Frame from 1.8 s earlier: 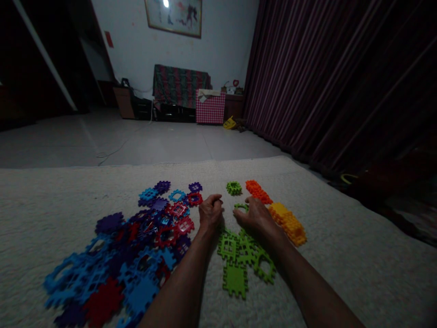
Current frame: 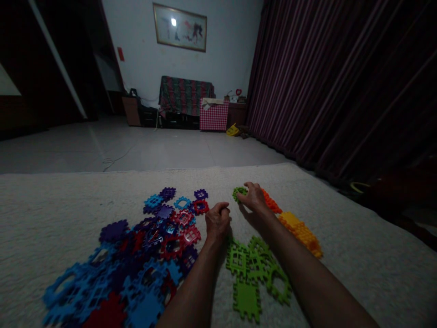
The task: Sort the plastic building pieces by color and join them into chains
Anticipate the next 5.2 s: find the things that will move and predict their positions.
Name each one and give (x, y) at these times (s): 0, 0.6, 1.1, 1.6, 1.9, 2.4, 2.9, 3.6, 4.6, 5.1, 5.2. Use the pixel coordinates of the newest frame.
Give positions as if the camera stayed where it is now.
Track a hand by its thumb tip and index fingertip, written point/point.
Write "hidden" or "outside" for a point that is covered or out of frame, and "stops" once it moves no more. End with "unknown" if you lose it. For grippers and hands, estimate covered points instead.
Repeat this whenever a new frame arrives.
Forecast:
green window-grid building piece: (238, 259) (238, 259) (237, 257) (242, 247) (244, 247) (247, 247) (251, 247) stops
solid green square building piece: (247, 299) (247, 299) (244, 295) (246, 260) (246, 238) (250, 241) hidden hidden hidden hidden hidden
left hand: (227, 211)/(229, 204) (226, 211)/(229, 205) (220, 207)/(220, 200) (221, 207)/(221, 201) (221, 207)/(221, 201) (225, 210)/(227, 204) stops
right hand: (241, 195)/(243, 185) (248, 234)/(246, 219) (255, 311)/(232, 239) (251, 276)/(233, 236) (245, 247)/(239, 219) (241, 221)/(243, 207) (250, 218)/(242, 217) (258, 215)/(253, 206) (250, 220)/(256, 216) stops

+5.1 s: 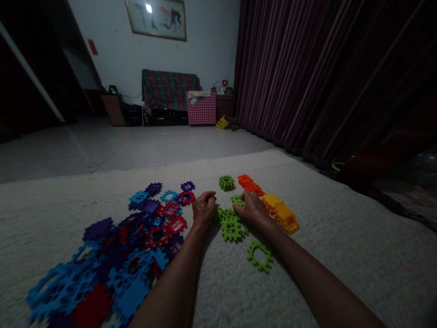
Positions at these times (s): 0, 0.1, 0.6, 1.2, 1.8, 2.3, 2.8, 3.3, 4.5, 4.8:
green lattice building piece: (238, 200) (238, 201) (234, 187) (227, 179) stops
green arch-cutout building piece: (259, 256) (259, 256) (259, 256) (259, 256) (259, 256) (260, 256) (244, 242) (232, 230) hidden hidden
green window-grid building piece: (231, 228) (231, 228) (231, 228) (231, 228) (231, 228) (243, 225) (235, 220) (225, 211) (223, 224) (223, 224)
left hand: (213, 199)/(216, 193) (213, 199)/(216, 193) (212, 198)/(216, 193) (212, 198)/(216, 193) (224, 206)/(229, 202) (252, 242)/(240, 213) (238, 235)/(228, 204) (227, 213)/(215, 194) (210, 201)/(214, 194) (210, 201)/(214, 193)
right hand: (236, 204)/(241, 199) (237, 204)/(241, 199) (231, 190)/(234, 184) (230, 184)/(231, 181) (241, 200)/(239, 201) (244, 198)/(240, 200) (242, 198)/(239, 201) (229, 223)/(227, 201) (229, 212)/(226, 197) (232, 211)/(226, 197)

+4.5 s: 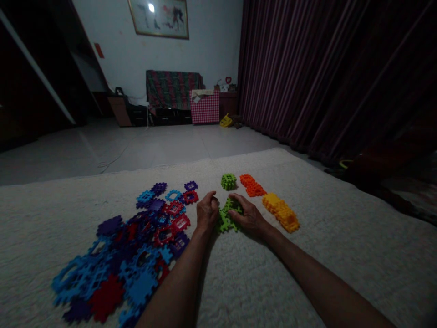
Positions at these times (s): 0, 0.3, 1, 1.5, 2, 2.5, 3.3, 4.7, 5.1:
green frame building piece: (234, 206) (234, 206) (237, 206) (238, 204) (235, 195) (235, 182) (236, 187) (234, 191) hidden
green toothed building piece: hidden hidden hidden hidden (234, 210) (234, 210) (234, 210) (237, 208) (235, 191)
right hand: (230, 211)/(228, 196) (233, 210)/(228, 196) (233, 207)/(236, 194) (236, 206)/(238, 195) (234, 200)/(237, 190) (233, 184)/(238, 177) (232, 189)/(238, 180) (234, 210)/(238, 201) (235, 196)/(237, 181)

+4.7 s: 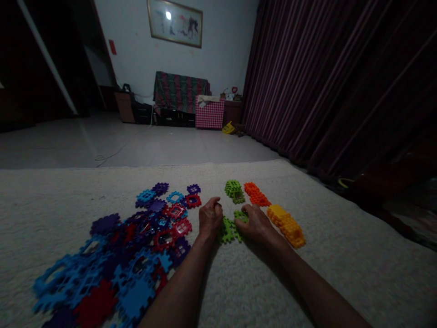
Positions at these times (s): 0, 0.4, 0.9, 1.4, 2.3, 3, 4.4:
green arch-cutout building piece: (242, 235) (242, 235) (242, 235) (242, 235) (242, 225) (241, 199) (241, 200)
green toothed building piece: (241, 217) (240, 198) (239, 199) (239, 199) (239, 199) hidden hidden
right hand: (238, 218)/(241, 210) (239, 204)/(242, 188) (237, 202)/(241, 188) (241, 209)/(240, 203) (242, 231)/(241, 221) (238, 205)/(242, 192) (245, 228)/(239, 225)

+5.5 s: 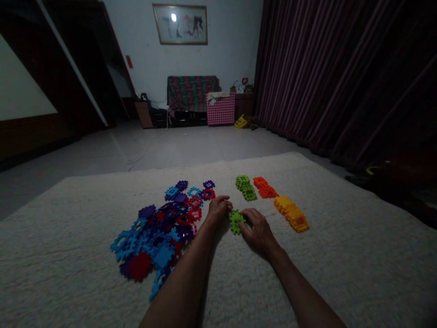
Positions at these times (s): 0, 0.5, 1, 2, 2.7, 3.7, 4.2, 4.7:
green window-grid building piece: (237, 221) (244, 214) (244, 218) (256, 214) (252, 195) stops
solid green square building piece: hidden hidden hidden hidden (251, 220) (252, 218) (257, 214) (259, 215)
left hand: (228, 204)/(231, 198) (234, 204)/(239, 199) (235, 210)/(244, 207) (247, 221)/(250, 210) (237, 214)/(245, 216) (231, 205)/(239, 203) stops
right hand: (241, 223)/(239, 217) (252, 212)/(250, 208) (250, 213)/(245, 209) (258, 218)/(258, 205) (251, 199)/(256, 189) (252, 223)/(249, 208) (257, 211)/(255, 204) (262, 224)/(253, 208)

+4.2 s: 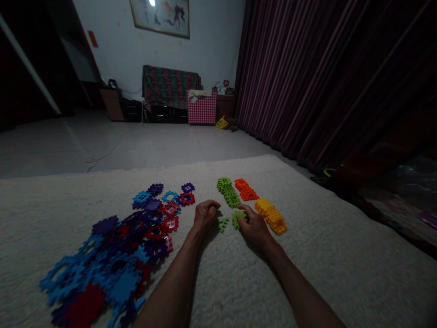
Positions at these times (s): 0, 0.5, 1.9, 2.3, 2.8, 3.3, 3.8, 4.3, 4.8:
solid green square building piece: (239, 219) (241, 220) (236, 205) (236, 205) (236, 205) (236, 205) hidden hidden hidden
green cutout building piece: (222, 223) (222, 223) (222, 223) (222, 222) (222, 228) (223, 229) (237, 209) (240, 210) (240, 209)
left hand: (212, 209)/(220, 207) (212, 210)/(220, 207) (205, 204)/(211, 200) stops
right hand: (239, 215)/(236, 207) (244, 228)/(234, 212) (226, 219)/(224, 211) (219, 229)/(218, 219) (227, 234)/(215, 221) (233, 237)/(215, 224) (233, 215)/(235, 202) (234, 213)/(236, 204) (226, 220)/(221, 219)

